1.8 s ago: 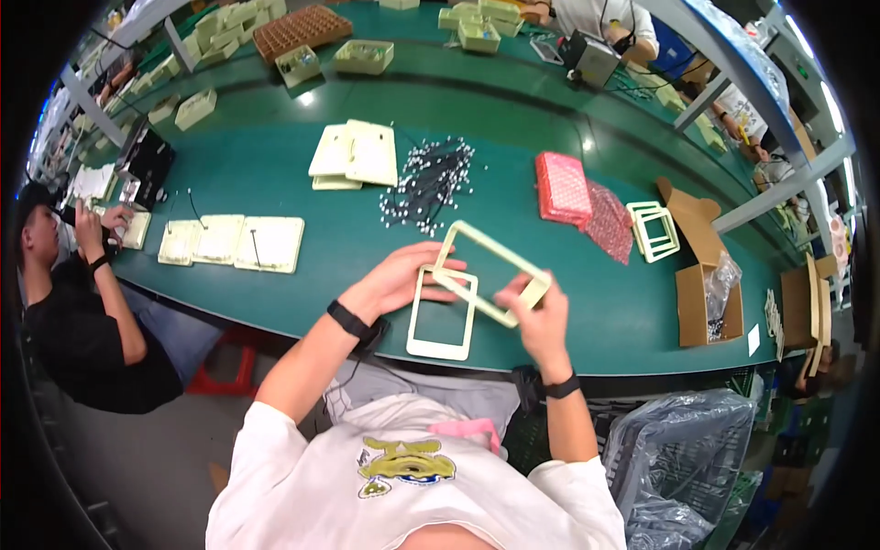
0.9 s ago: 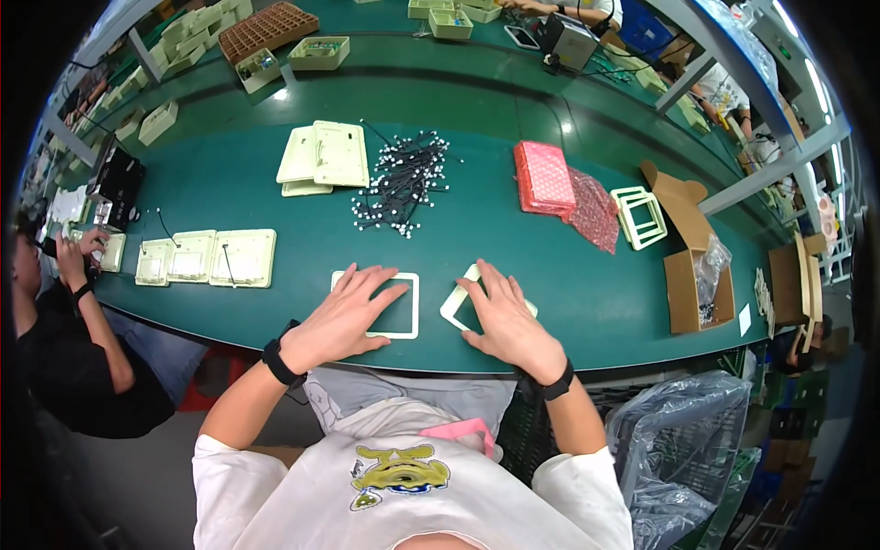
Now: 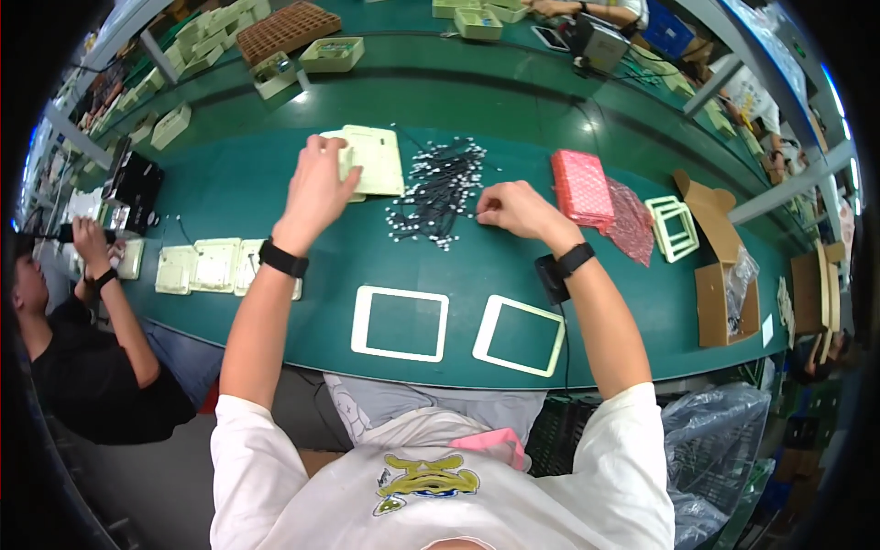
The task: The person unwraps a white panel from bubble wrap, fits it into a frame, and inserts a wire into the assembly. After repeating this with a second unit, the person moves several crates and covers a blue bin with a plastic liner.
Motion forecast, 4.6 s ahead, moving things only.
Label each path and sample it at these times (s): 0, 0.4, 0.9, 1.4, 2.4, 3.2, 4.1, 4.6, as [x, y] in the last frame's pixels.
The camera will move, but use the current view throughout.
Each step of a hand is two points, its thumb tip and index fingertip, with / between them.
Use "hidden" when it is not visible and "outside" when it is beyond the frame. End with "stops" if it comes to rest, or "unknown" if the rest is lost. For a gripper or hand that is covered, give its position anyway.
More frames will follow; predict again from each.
pink bubble wrap bundle: [591, 197] [590, 180] [554, 172] [542, 184] [552, 190] [549, 203] stops
white flat panel: hidden hidden [570, 184] [562, 189] [602, 182] [524, 252] [486, 331] [513, 335]
white flat panel: hidden hidden hidden hidden [599, 179] [520, 251] [481, 328] [418, 313]
left hand: [346, 169]/[341, 149] [383, 169]/[382, 162] [538, 154]/[522, 155] [516, 179]/[490, 158] [528, 200]/[536, 175] [521, 236]/[508, 215] [479, 266]/[510, 280] [411, 269]/[454, 289]
right hand: [479, 218]/[481, 207] [567, 181]/[598, 164] [568, 178]/[587, 165] [555, 199]/[587, 174] [599, 192]/[612, 190] [534, 312]/[538, 251] [495, 377]/[457, 344] [514, 364]/[526, 298]

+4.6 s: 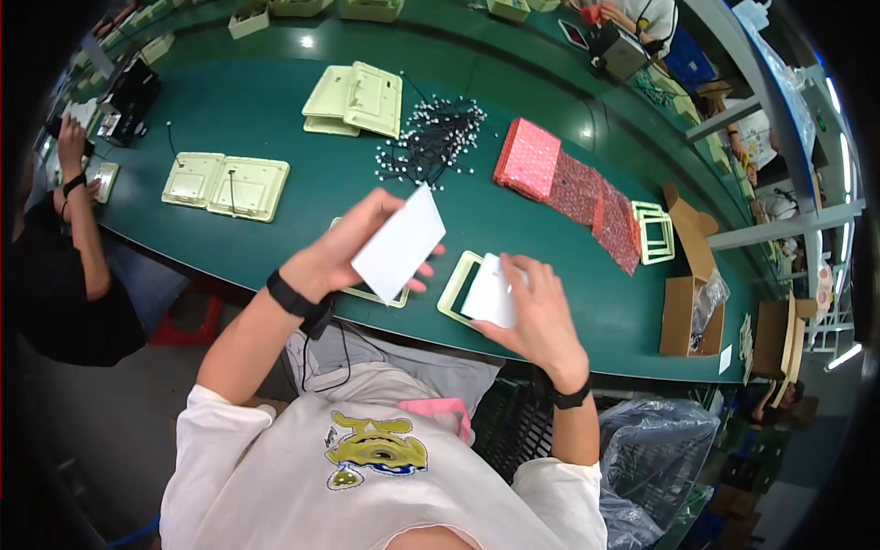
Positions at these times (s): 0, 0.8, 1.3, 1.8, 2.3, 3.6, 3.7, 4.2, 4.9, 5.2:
white flat panel: [492, 291] [475, 289] stops
white flat panel: [399, 245] [415, 278] [418, 267] [368, 275] [358, 269] stops
short black wire with white connectors: hidden hidden hidden hidden hidden hidden hidden hidden [378, 178] [389, 199]
short black wire with white connectors: hidden hidden hidden hidden hidden hidden hidden [427, 179] [484, 197] [482, 240]
left hand: [402, 197]/[442, 228] [422, 239]/[447, 261] [422, 258]/[394, 211] [307, 272]/[302, 226] [318, 274]/[326, 231] [317, 277]/[341, 250] [321, 246]/[338, 224] [407, 173]/[388, 189] [383, 183]/[384, 193] [386, 207]/[390, 215]
right hand: [487, 322]/[513, 255] [458, 316]/[474, 258] [413, 328]/[433, 261] [393, 273]/[392, 247] [381, 294]/[390, 235] [405, 311]/[410, 268] [441, 227]/[452, 221] [424, 181]/[435, 195] [468, 217]/[467, 228] [473, 250]/[469, 252]

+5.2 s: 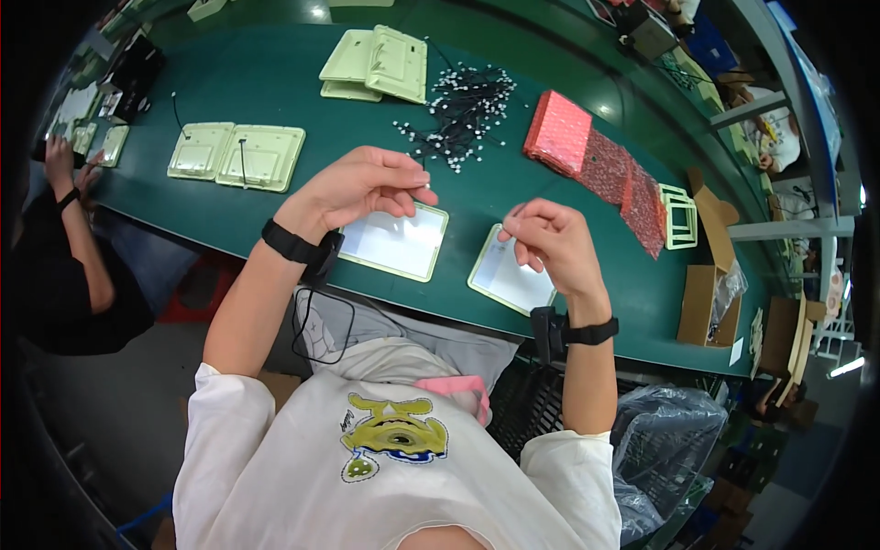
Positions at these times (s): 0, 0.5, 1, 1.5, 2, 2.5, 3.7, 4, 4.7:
short black wire with white connectors: [422, 165] [399, 130] [352, 170] [349, 163] [351, 160] [364, 170] [369, 178] [370, 177] [363, 165]
short black wire with white connectors: [518, 213] [548, 230] [539, 243] [546, 248] [540, 253] [534, 253] [534, 243] [516, 247] [517, 259]
left hand: [419, 173]/[422, 182] [421, 176]/[423, 184] [378, 189]/[384, 189] [375, 189]/[380, 185] [357, 202]/[360, 190] [358, 205]/[364, 193] [356, 204]/[365, 191] [355, 199]/[365, 188] [364, 190]/[370, 183]
right hand: [509, 222]/[504, 224] [521, 243]/[522, 239] [512, 248]/[514, 246] [512, 251]/[515, 247] [508, 251]/[506, 248] [514, 250]/[510, 247] [514, 246]/[515, 242] [516, 245]/[514, 239] [426, 104]/[441, 83]

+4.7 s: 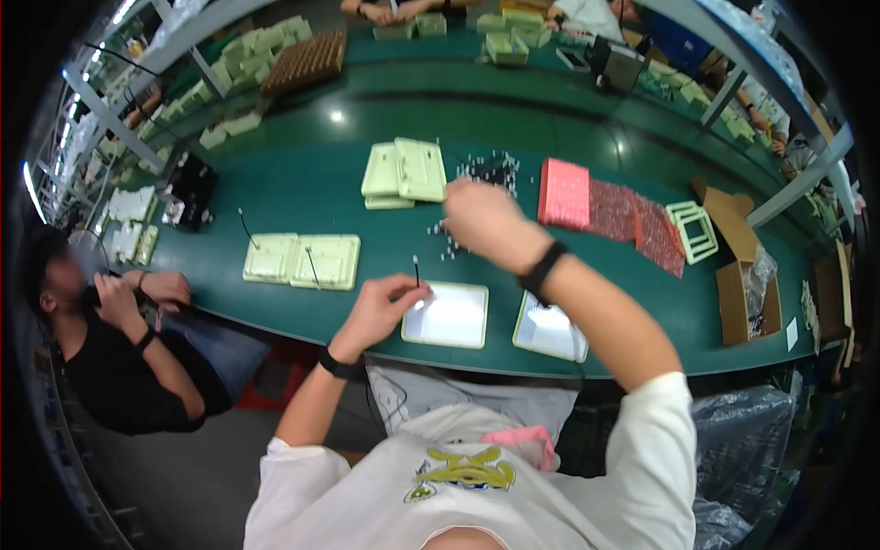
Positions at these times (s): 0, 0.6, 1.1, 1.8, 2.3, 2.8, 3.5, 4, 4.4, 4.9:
short black wire with white connectors: [417, 276] [417, 286] [471, 303] [555, 328] stops
cream plastic back cover: [421, 169] [438, 192] [435, 289] [437, 312] [439, 328] [448, 328] [363, 282] [323, 264] stops
cream plastic back cover: [382, 170] [382, 170] [382, 170] [382, 170] [382, 170] [382, 170] [382, 170] [385, 177] [488, 166] [586, 355]
left hand: [420, 294]/[424, 288] [416, 286]/[430, 285] [416, 303]/[428, 289] [406, 309]/[409, 287] [411, 357]/[422, 301] [420, 357]/[431, 301] [331, 311]/[323, 293] [371, 326]/[370, 323] [481, 326]/[487, 303] [544, 337]/[561, 327]
right hand: [453, 224]/[460, 205] [470, 209]/[466, 196] [488, 306]/[472, 291] [488, 324]/[476, 312] [475, 359]/[469, 324] [483, 357]/[474, 318] [390, 313]/[388, 277] [399, 197]/[395, 186] [529, 175]/[530, 160] [613, 362]/[614, 335]

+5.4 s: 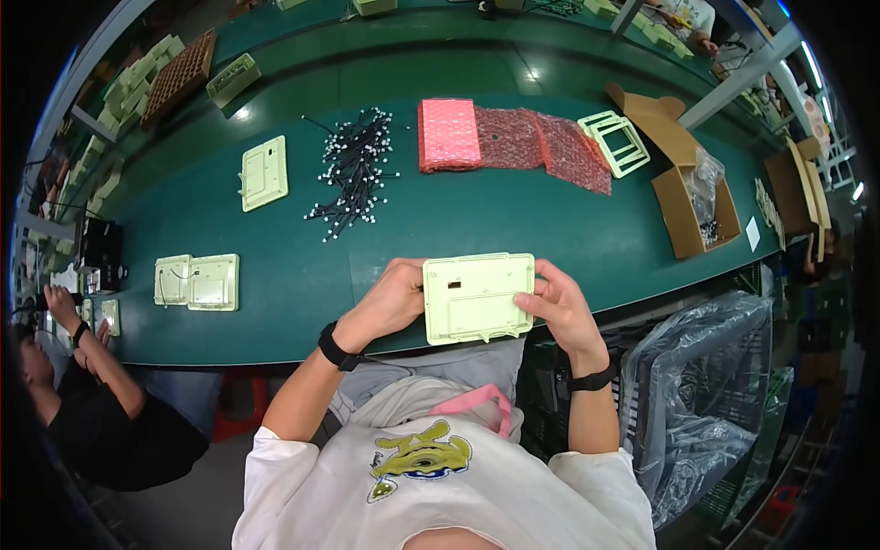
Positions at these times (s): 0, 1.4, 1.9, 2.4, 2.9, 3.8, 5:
short black wire with white connectors: [450, 292] [450, 292] [450, 292] [450, 292] [450, 292] [410, 317] [185, 300]
cream plastic back cover: [478, 298] [471, 284] [474, 284] [474, 286] [473, 285] [431, 303] hidden
left hand: [446, 290]/[462, 278] [442, 328]/[440, 267] [447, 333]/[445, 270] [445, 332]/[441, 275] [441, 331]/[438, 272] [405, 338]/[402, 282] [319, 322]/[319, 316]
right hand: [518, 297]/[511, 269] [510, 310]/[494, 267] [515, 308]/[496, 267] [514, 310]/[492, 268] [512, 310]/[491, 270] [475, 332]/[450, 286] [580, 102]/[587, 97]

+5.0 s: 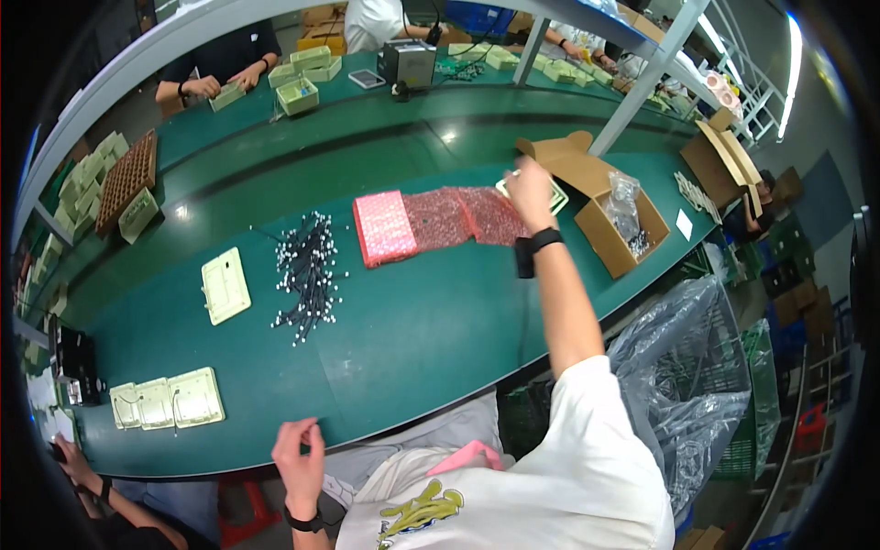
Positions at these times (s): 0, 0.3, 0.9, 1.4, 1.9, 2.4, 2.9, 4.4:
pink bubble wrap bundle: [421, 221] [421, 221] [421, 221] [421, 221] [421, 221] [421, 221] [417, 216] [451, 244]
cream rectangular plastic frame: [533, 194] [522, 187] [351, 365] [347, 408] [313, 408] [323, 409] [322, 417] [322, 417]
cream rectangular plastic frame: [539, 198] [528, 191] [362, 359] [430, 352] [453, 358] [427, 379] [426, 368] [426, 368]
left hand: [307, 432]/[305, 427] [341, 429]/[341, 425] [318, 388]/[339, 366] [310, 381]/[333, 365] [337, 381]/[328, 366] [347, 434]/[335, 382] [399, 232]/[365, 205] [374, 247]/[373, 244]
right hand: [494, 176]/[500, 168] [507, 201]/[515, 195] [404, 366]/[402, 356] [451, 354]/[442, 360] [432, 354]/[448, 332] [416, 381]/[415, 335] [432, 225]/[446, 203] [403, 267]/[429, 234]

